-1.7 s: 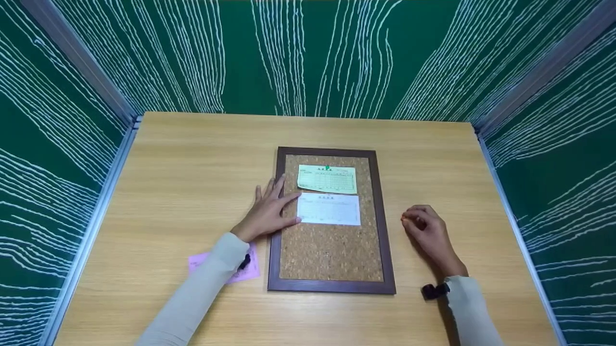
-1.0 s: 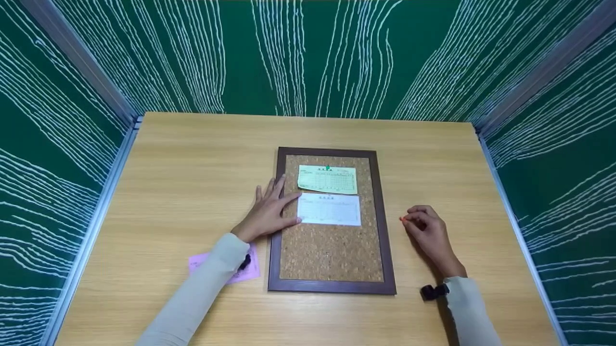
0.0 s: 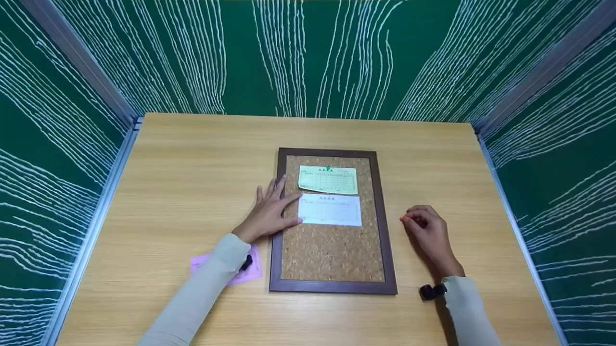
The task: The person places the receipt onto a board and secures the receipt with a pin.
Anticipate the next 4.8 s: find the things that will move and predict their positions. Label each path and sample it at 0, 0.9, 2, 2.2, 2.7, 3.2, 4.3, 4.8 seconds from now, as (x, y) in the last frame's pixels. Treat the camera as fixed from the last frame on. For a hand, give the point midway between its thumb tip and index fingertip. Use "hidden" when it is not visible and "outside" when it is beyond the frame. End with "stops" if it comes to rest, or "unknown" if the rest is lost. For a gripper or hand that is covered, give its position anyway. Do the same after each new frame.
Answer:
orange push pin: (402, 219) (399, 211) (392, 208) (391, 209) (384, 208) (377, 207) (366, 202) (361, 199)
right hand: (416, 215) (411, 212) (404, 209) (404, 209) (397, 208) (391, 206) (379, 202) (372, 199)

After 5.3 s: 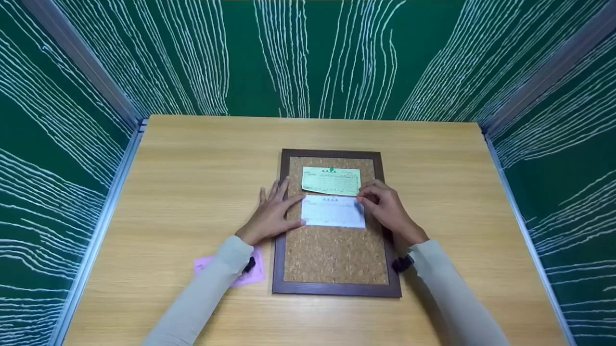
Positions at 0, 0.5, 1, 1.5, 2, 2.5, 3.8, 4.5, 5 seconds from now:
orange push pin: (358, 197) (351, 196) (348, 196) (342, 197) (338, 197) (335, 198) stops
right hand: (369, 196) (363, 196) (359, 196) (353, 197) (349, 197) stops

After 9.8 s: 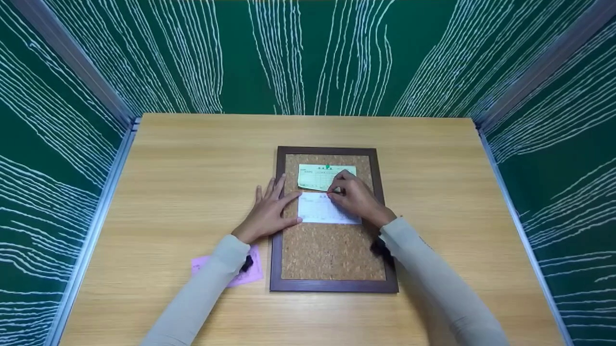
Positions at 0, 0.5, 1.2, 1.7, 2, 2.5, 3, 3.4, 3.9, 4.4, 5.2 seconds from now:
right hand: (340, 193) (341, 194) (341, 194) (340, 193) (340, 193) (350, 189) (356, 188) (362, 188) (369, 186) (375, 187) (382, 183)

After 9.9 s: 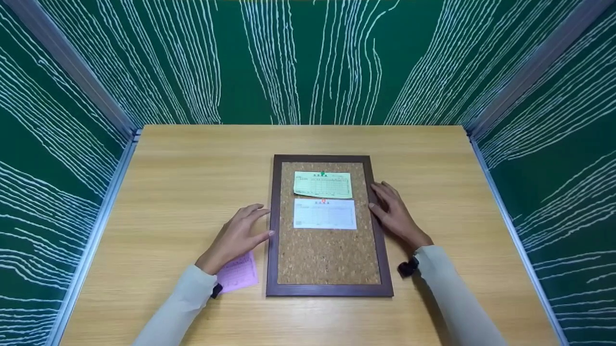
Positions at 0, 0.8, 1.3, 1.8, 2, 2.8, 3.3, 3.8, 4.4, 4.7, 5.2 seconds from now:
left hand: (284, 220) (268, 232) (260, 238) (251, 242) (248, 244) (234, 252) (221, 258) (215, 261) (210, 266) stops

